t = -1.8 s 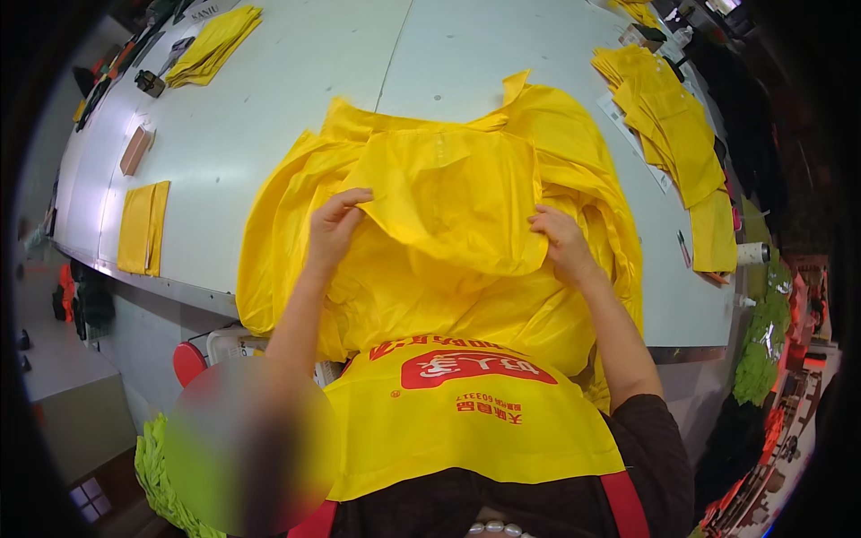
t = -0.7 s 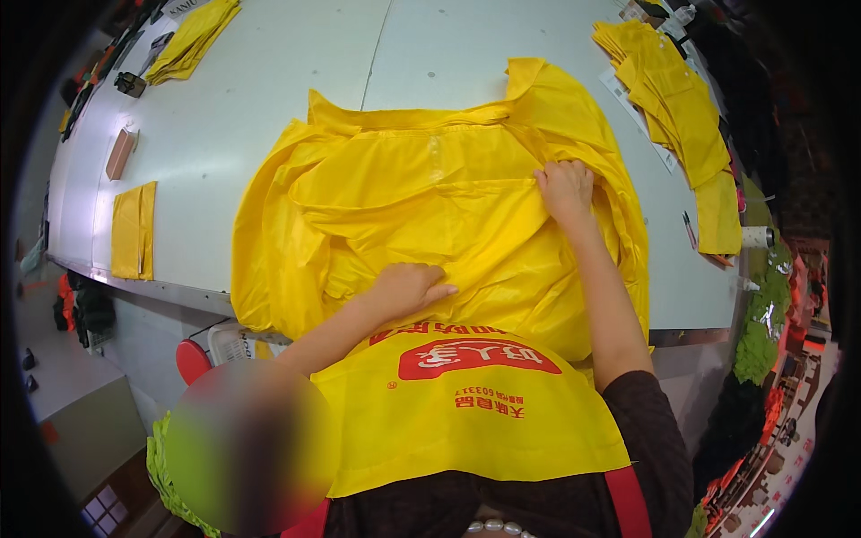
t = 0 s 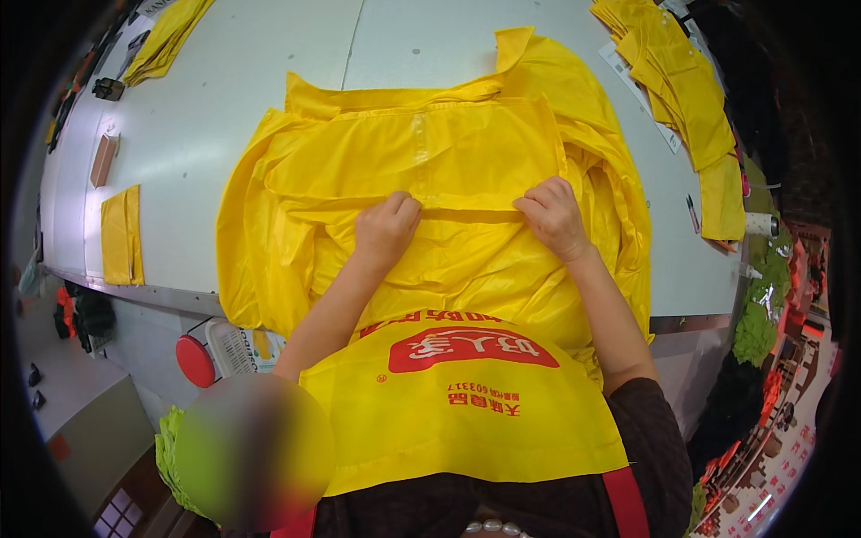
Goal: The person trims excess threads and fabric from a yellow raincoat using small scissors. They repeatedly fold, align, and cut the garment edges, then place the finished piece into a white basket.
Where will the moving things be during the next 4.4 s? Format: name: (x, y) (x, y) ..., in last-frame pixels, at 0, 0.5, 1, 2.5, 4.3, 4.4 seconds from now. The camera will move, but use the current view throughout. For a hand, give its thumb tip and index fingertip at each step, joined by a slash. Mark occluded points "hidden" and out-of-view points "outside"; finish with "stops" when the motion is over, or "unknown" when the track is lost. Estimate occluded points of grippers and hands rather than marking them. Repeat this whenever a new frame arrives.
yellow raincoat: (436, 213) (444, 192) (449, 187) (496, 186) (420, 197) (416, 196)
small thread scissors: (693, 214) (693, 214) (693, 214) (689, 180) (471, 164) (462, 161)
left hand: (414, 209)/(411, 212) (476, 220)/(482, 187) (475, 216)/(474, 182) (540, 110)/(539, 108) (310, 159)/(302, 182) (313, 161)/(305, 180)
right hand: (526, 212)/(525, 205) (562, 102)/(559, 102) (563, 122)/(556, 119) (680, 188)/(673, 179) (488, 159)/(472, 178) (479, 159)/(464, 179)

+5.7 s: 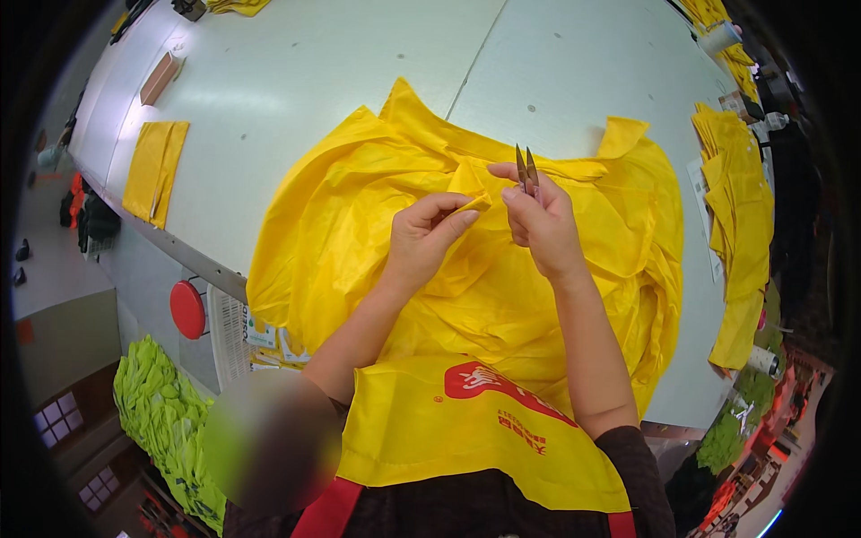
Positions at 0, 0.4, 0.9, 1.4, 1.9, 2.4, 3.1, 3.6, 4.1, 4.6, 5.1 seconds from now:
yellow raincoat: (468, 256) (473, 257) (475, 259) (481, 263) (492, 259) (507, 266) (515, 267) (500, 263) (492, 270) (494, 263) (490, 273)
small thread scissors: (527, 175) (518, 179) (517, 218) (506, 226) (705, 312) (677, 339) stops
left hand: (469, 216)/(470, 203) (477, 214)/(477, 203) (477, 218)/(480, 206) (478, 227)/(487, 214) (354, 140)/(348, 139) (420, 256)/(419, 241) (549, 268)/(558, 245) (448, 256)/(444, 229) (463, 230)/(473, 202) (509, 253)/(507, 214) (496, 279)/(503, 243)
right hand: (502, 191)/(496, 189) (495, 194)/(495, 196) (526, 226)/(517, 232) (515, 234)/(509, 240) (700, 310)/(696, 312) (595, 297)/(615, 277) (609, 253)/(637, 241) (528, 260)/(525, 230) (515, 237)/(521, 211) (517, 241)/(529, 211) (519, 310)/(523, 292)

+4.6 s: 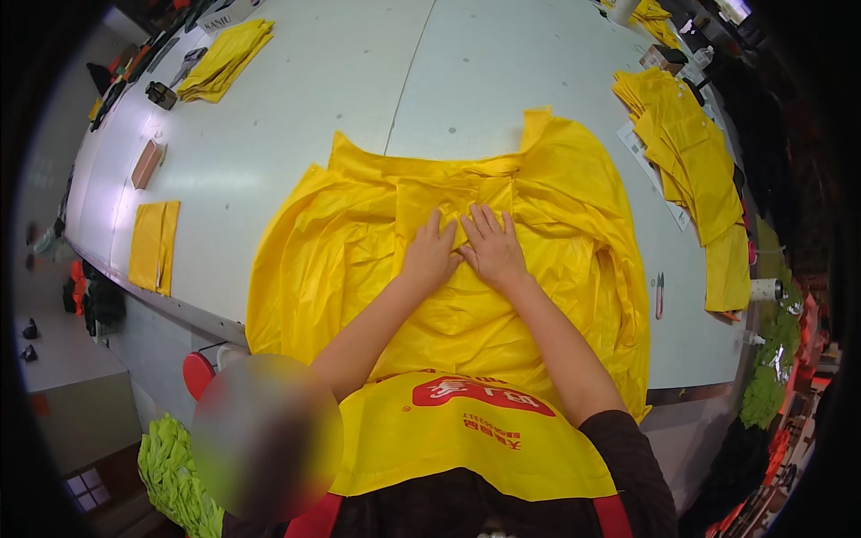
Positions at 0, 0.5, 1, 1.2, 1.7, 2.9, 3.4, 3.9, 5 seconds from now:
yellow raincoat: (451, 269) (449, 279) (445, 279) (446, 279) (448, 263) (445, 256) (444, 254) stops
left hand: (461, 258)/(451, 224) (456, 283)/(456, 251) (438, 251)/(430, 240) (445, 253)/(435, 235) (453, 257)/(448, 250) (460, 236)/(456, 232) (460, 222)/(452, 221) (458, 212)/(453, 206) (446, 193)/(450, 177)
right hand: (466, 246)/(468, 216) (481, 304)/(482, 288) (469, 258)/(472, 229) (467, 277)/(460, 247) (469, 265)/(464, 248) (472, 242)/(473, 235) (473, 228)/(476, 223) (472, 209)/(475, 205) (469, 163)/(472, 165)

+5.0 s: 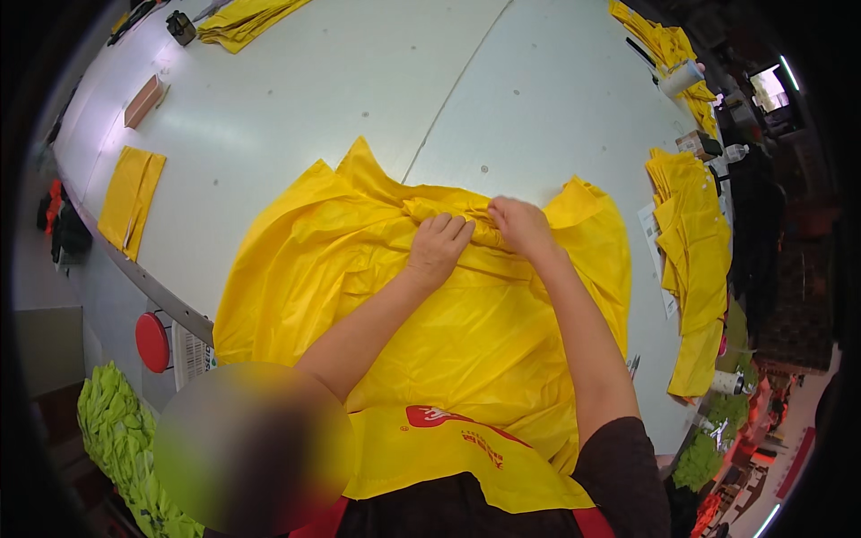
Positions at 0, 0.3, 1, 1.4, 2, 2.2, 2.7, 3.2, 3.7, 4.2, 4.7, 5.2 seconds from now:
yellow raincoat: (437, 299) (434, 298) (431, 290) (432, 284) (430, 285) (432, 289) (441, 288) (447, 293) (445, 298) (447, 296) stops
left hand: (462, 239)/(471, 223) (463, 241)/(471, 226) (468, 232)/(477, 218) (476, 231)/(479, 217) (483, 222)/(483, 206) (484, 216)/(481, 202) (501, 213)/(509, 207) (519, 236)/(527, 221) (530, 245)/(527, 232) (527, 243)/(535, 227) (529, 241)/(530, 231) (544, 239)/(551, 226)
right hand: (494, 212)/(496, 213) (478, 211)/(483, 209) (472, 186)/(475, 183) (448, 177)/(450, 177) (480, 187)/(482, 182) (524, 203)/(523, 200) (536, 215)/(540, 214) (547, 216)/(546, 216) (549, 217)/(551, 216) (550, 236)/(549, 232) (558, 235)/(559, 233) (569, 229)/(569, 232)

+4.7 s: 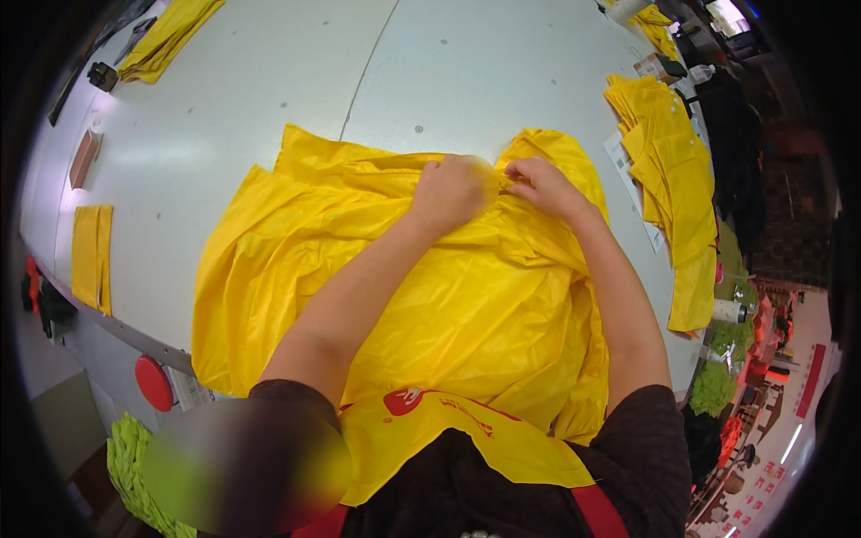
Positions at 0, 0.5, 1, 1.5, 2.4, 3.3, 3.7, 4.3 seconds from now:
small thread scissors: hidden hidden hidden hidden hidden (635, 304) (584, 274) (336, 165)
left hand: (482, 195)/(482, 183) (497, 190)/(502, 174) (517, 193)/(505, 182) (511, 192)/(510, 189) (344, 161)/(336, 160) (276, 221)/(257, 218) (263, 186)/(276, 197) (298, 184)/(304, 188)
right hand: (515, 182)/(516, 179) (524, 173)/(525, 176) (529, 182)/(526, 184) (527, 192)/(531, 187) (544, 178)/(547, 174) (630, 313)/(626, 316) (653, 279)/(646, 274) (337, 170)/(336, 183)

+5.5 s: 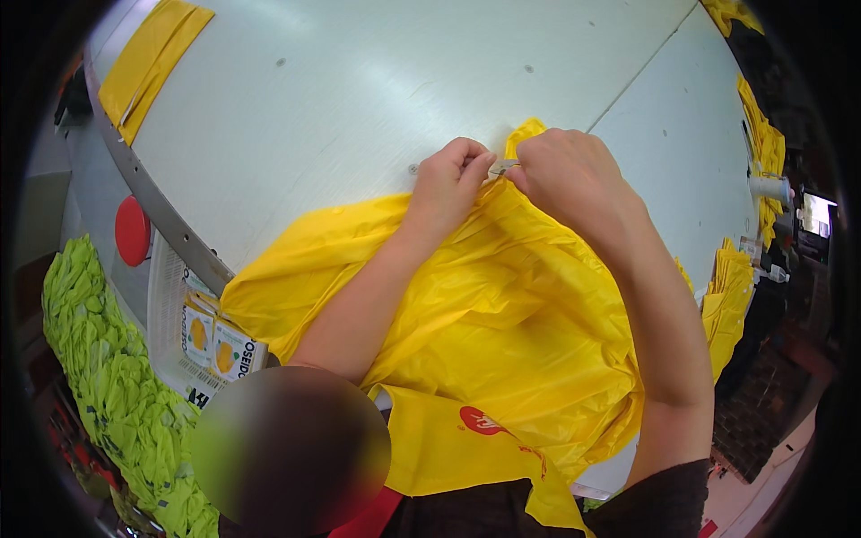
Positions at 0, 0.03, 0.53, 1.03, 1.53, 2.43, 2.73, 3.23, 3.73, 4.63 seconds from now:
yellow raincoat: (478, 303) (477, 303) (485, 294) (485, 294) (507, 293) (494, 274) (495, 265) (482, 329) (620, 379) (513, 223)
small thread scissors: (507, 167) (506, 166) (634, 178) (680, 375) (674, 331) (656, 406) (614, 403) hidden hidden (456, 390)
left hand: (489, 157)/(487, 162) (490, 157)/(488, 163) (433, 124)/(443, 134) (673, 210)/(677, 190) (675, 242)/(670, 244) (532, 158)/(532, 128) (334, 258)/(326, 212) (284, 433)/(278, 396) unknown
right hand: (535, 171)/(544, 179) (536, 170)/(544, 177) (649, 203)/(649, 220) (677, 368)/(670, 364) (672, 326)/(670, 325) (654, 400)/(653, 398) (607, 400)/(621, 395) (618, 482)/(624, 466) (787, 429)/(794, 413) (453, 392)/(461, 386)

